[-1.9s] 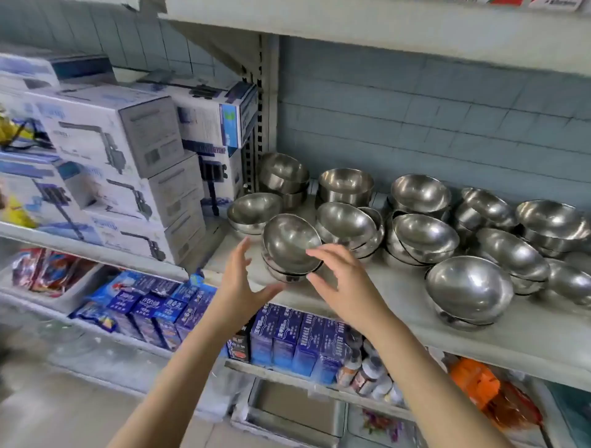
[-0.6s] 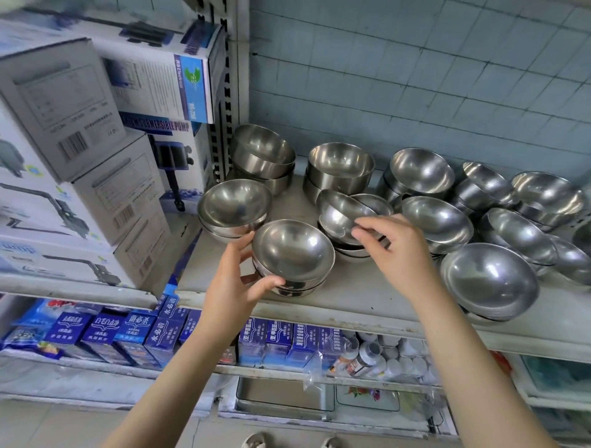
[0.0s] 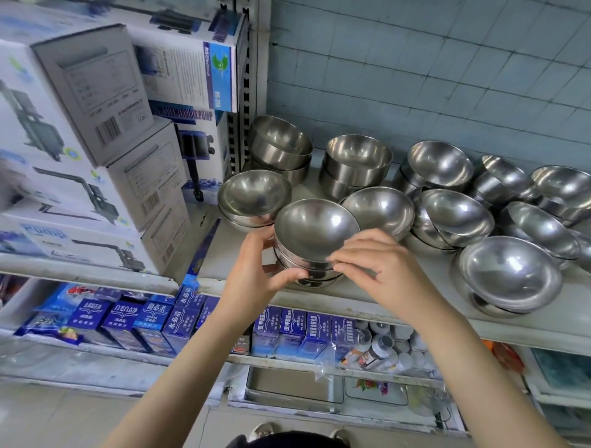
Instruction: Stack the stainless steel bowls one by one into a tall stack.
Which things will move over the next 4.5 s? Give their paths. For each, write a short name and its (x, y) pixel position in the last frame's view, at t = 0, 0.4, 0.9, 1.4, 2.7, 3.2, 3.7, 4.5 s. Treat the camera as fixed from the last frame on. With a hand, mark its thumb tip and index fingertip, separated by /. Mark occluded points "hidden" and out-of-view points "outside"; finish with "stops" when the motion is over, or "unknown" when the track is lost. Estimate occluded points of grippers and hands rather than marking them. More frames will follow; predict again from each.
stainless steel bowl: (308, 260) (315, 264) (315, 265) (311, 269) (315, 267) (350, 250) (355, 243) (301, 233)
stainless steel bowl: (307, 278) (315, 277) (316, 278) (314, 280) (316, 278) (352, 259) (353, 253) (300, 242)
stainless steel bowl: (317, 232) (316, 232) (316, 232) (316, 232) (316, 232) (350, 242) (354, 235) (301, 223)
stainless steel bowl: (379, 212) (374, 215) (380, 190) (316, 223) (317, 245) (352, 232) (356, 225) (301, 212)
stainless steel bowl: (377, 233) (377, 233) (377, 233) (377, 233) (325, 211) (359, 198) (363, 195) (303, 182)
pair of nested steel bowls: (254, 198) (254, 198) (254, 198) (254, 198) (254, 198) (254, 198) (254, 198) (219, 230)
left hand: (308, 270)/(279, 226) (312, 282)/(276, 225) (310, 281)/(276, 227) (314, 281)/(275, 228) (316, 280)/(281, 227) (349, 261)/(312, 217) (278, 256)/(234, 232) (236, 279)/(191, 216)
right hand: (336, 261)/(327, 256) (378, 238)/(378, 215) (394, 222)/(394, 220) (340, 257)/(335, 240) (347, 243)/(342, 238) (374, 247)/(383, 207) (365, 251)/(386, 206) (309, 253)/(324, 201)

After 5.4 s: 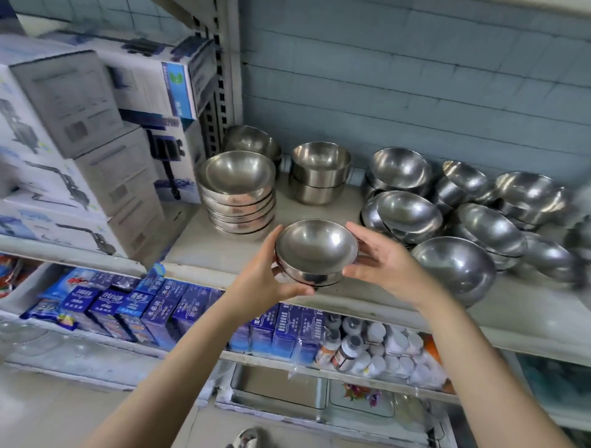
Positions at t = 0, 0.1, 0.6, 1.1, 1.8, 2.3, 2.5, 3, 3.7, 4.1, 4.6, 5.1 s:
pair of nested steel bowls: (316, 251) (330, 251) (328, 238) (326, 236) (319, 256) (320, 256) (321, 258) (320, 259) (321, 258) (321, 257) (320, 257) (316, 255)
stainless steel bowl: (408, 215) (408, 215) (407, 212) (415, 200) (328, 224) (321, 246) stops
stainless steel bowl: (371, 217) (371, 217) (371, 217) (371, 217) (371, 217) (389, 216) (389, 216) (337, 206) (326, 221) stops
stainless steel bowl: (378, 241) (378, 241) (378, 241) (378, 241) (378, 241) (378, 241) (378, 241) (378, 241) (378, 241) (386, 223) (346, 183) (327, 201)
left hand: (318, 296)/(286, 227) (330, 296)/(298, 227) (328, 271)/(312, 222) (325, 269)/(310, 220) (325, 269)/(309, 217) (325, 268)/(308, 221) (327, 267)/(309, 221) (328, 266)/(307, 219) (328, 267)/(305, 221) (327, 267)/(303, 222) (331, 265)/(304, 219) (323, 262)/(291, 207)
right hand: (342, 276)/(343, 225) (352, 280)/(359, 229) (385, 238)/(387, 213) (416, 222)/(415, 211) (344, 255)/(339, 244) (382, 237)/(381, 230) (386, 239)/(389, 242) (351, 236)/(344, 229) (377, 237)/(375, 197) (381, 249)/(380, 242) (357, 212)/(351, 204) (336, 241)/(364, 170)

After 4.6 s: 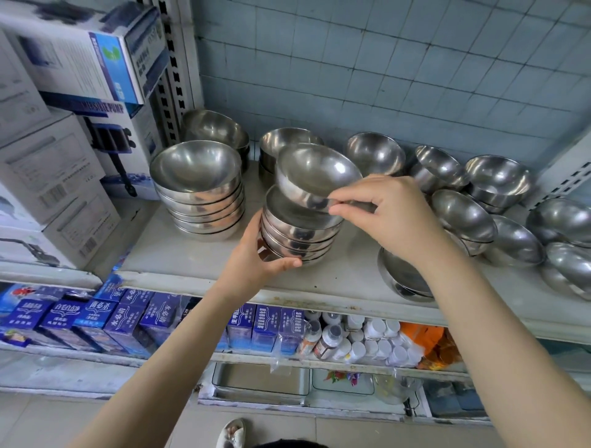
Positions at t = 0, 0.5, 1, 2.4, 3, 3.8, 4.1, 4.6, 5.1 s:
stainless steel bowl: (319, 176) (300, 196) (306, 197) (299, 211) stops
stainless steel bowl: (406, 268) (406, 268) (406, 268) (389, 234) (320, 176) (307, 181) stops
left hand: (307, 262)/(277, 213) (299, 259)/(262, 201) (293, 254)/(270, 205) (304, 256)/(269, 211) (302, 255)/(272, 212) (295, 255)/(271, 207) (302, 247)/(266, 194) (294, 235)/(270, 187) (328, 295)/(316, 263)
right hand: (332, 207)/(326, 199) (311, 239)/(338, 160) (313, 249)/(338, 193) (371, 267)/(368, 260) (331, 200)/(328, 201) (316, 227)/(346, 169) (306, 219)/(342, 163) (310, 221)/(345, 164) (422, 236)/(435, 215)

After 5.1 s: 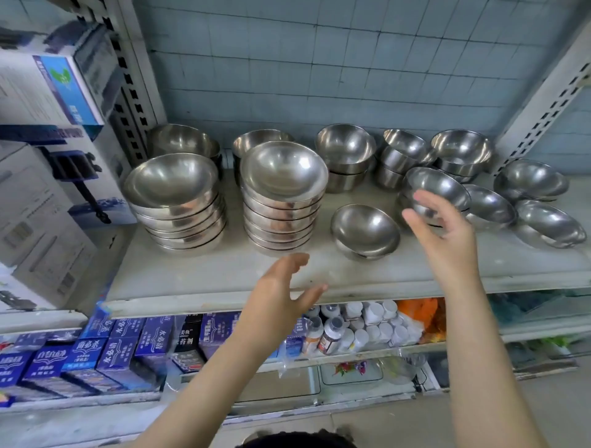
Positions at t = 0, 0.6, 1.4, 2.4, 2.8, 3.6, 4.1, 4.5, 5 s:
stainless steel bowl: (365, 231) (380, 229) (382, 252) (375, 256) (383, 252) (370, 256) (374, 253) (394, 247) (399, 249)
stainless steel bowl: (439, 188) (440, 194) (389, 221) (401, 244) (401, 244) (383, 249) (387, 246) (411, 239) (416, 240)
stainless steel bowl: (425, 212) (425, 212) (425, 212) (374, 213) (372, 214) (364, 237) (377, 234) (397, 230) (401, 232)
stainless steel bowl: (431, 225) (431, 225) (431, 225) (431, 225) (436, 209) (395, 195) (382, 203) (398, 201) (401, 201)
stainless steel bowl: (489, 207) (489, 207) (489, 207) (489, 207) (489, 207) (489, 207) (489, 207) (488, 205) (471, 159)
left hand: (325, 286)/(308, 258) (381, 264)/(339, 224) (387, 262)/(340, 223) (386, 262)/(338, 227) (388, 262)/(336, 225) (385, 260)/(334, 226) (391, 258)/(341, 228) (412, 252)/(358, 227) (422, 252)/(360, 228)
right hand: (405, 213)/(413, 191) (441, 213)/(443, 207) (409, 236)/(400, 212) (389, 246)/(381, 237) (443, 235)/(438, 229) (410, 224)/(407, 221) (453, 221)/(452, 190) (478, 229)/(475, 212) (481, 190)/(476, 182)

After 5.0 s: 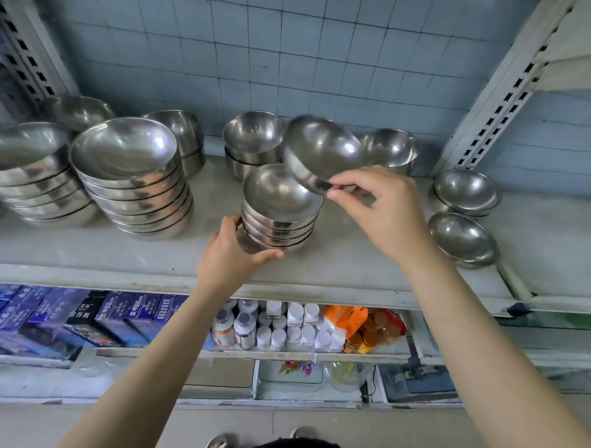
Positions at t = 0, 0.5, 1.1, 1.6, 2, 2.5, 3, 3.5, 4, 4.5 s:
stainless steel bowl: (274, 247) (277, 247) (285, 241) (254, 244) (240, 245) stops
stainless steel bowl: (276, 238) (277, 238) (291, 233) (256, 237) (240, 237) stops
stainless steel bowl: (278, 229) (279, 230) (291, 225) (257, 228) (240, 227) stops
stainless steel bowl: (281, 196) (280, 221) (294, 215) (258, 218) (240, 217) stops
stainless steel bowl: (322, 153) (284, 184) (298, 181) (260, 183) (240, 182) stops
stainless steel bowl: (463, 239) (463, 239) (432, 234) (356, 231) (329, 233) (336, 233) (353, 223) (357, 224) (329, 230) (302, 252)
stainless steel bowl: (467, 190) (467, 190) (467, 190) (467, 190) (467, 190) (467, 190) (465, 189) (415, 212) (402, 209) (332, 223)
stainless steel bowl: (445, 206) (445, 206) (445, 206) (445, 206) (445, 206) (445, 206) (447, 207) (423, 237) (415, 248) (415, 248)
left hand: (286, 252)/(245, 220) (287, 251)/(244, 219) (304, 245)/(256, 220) (270, 246)/(221, 221) (251, 254)/(202, 224) (344, 285)/(305, 222) (365, 259)/(314, 212) (370, 256)/(322, 217) (333, 260)/(296, 218) (324, 267)/(295, 220)
right hand: (332, 189)/(331, 181) (318, 215)/(320, 183) (420, 247)/(419, 248) (347, 255)/(344, 256) (319, 261)/(319, 252) (446, 225)/(473, 213) (447, 210)/(501, 179) (406, 240)/(442, 193) (385, 230)/(417, 204) (320, 249)/(369, 197)

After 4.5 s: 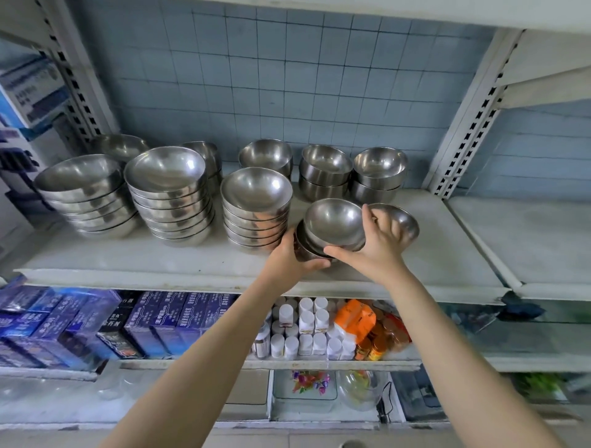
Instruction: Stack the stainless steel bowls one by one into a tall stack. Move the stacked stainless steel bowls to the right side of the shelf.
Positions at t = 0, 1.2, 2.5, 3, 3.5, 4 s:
stainless steel bowl: (164, 172) (164, 172) (165, 152) (337, 192) (340, 212) (343, 214)
stainless steel bowl: (309, 250) (329, 254) stops
stainless steel bowl: (334, 224) (328, 230) (332, 245) (334, 231) (333, 245) (338, 242)
stainless steel bowl: (399, 224) (357, 197) (332, 217) (332, 246) (334, 249) (337, 248)
left hand: (330, 263)/(303, 225) (337, 257)/(297, 213) (198, 167)/(129, 135) (352, 211)/(321, 173) (352, 228)/(318, 207) (336, 244)/(331, 194)
right hand: (325, 246)/(365, 202) (354, 223)/(377, 191) (319, 259)/(351, 215) (332, 256)/(353, 209) (337, 255)/(349, 216) (337, 255)/(348, 223)

